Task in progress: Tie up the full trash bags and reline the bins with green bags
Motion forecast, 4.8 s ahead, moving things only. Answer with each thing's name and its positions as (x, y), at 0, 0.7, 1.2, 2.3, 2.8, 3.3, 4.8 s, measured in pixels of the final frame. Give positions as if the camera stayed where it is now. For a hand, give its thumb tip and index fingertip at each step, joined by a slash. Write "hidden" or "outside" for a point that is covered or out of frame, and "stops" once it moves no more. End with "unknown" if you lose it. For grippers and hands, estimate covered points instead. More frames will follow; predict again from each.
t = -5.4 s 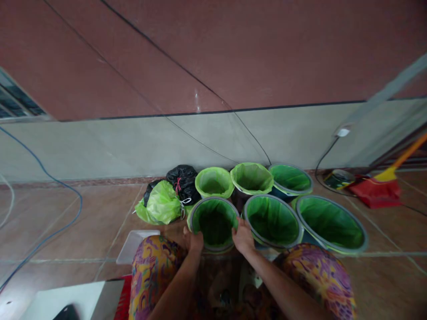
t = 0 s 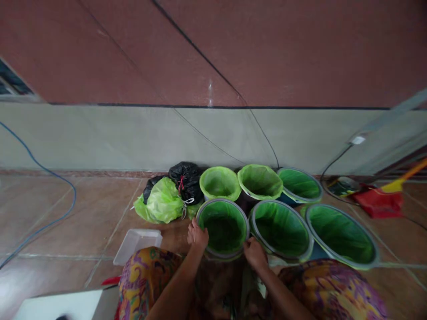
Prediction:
grey-rimmed bin with green liner: (222, 228) (222, 230) (226, 232) hidden hidden (222, 231) (226, 239)
left hand: (204, 230)/(194, 220) (202, 234)/(194, 225) (207, 239)/(200, 228) unknown
right hand: (246, 242)/(246, 246) (231, 199)/(234, 201) (224, 196)/(229, 198) (293, 192)/(289, 194) (293, 188)/(289, 180) (277, 194)/(273, 198) (250, 207)/(247, 202)

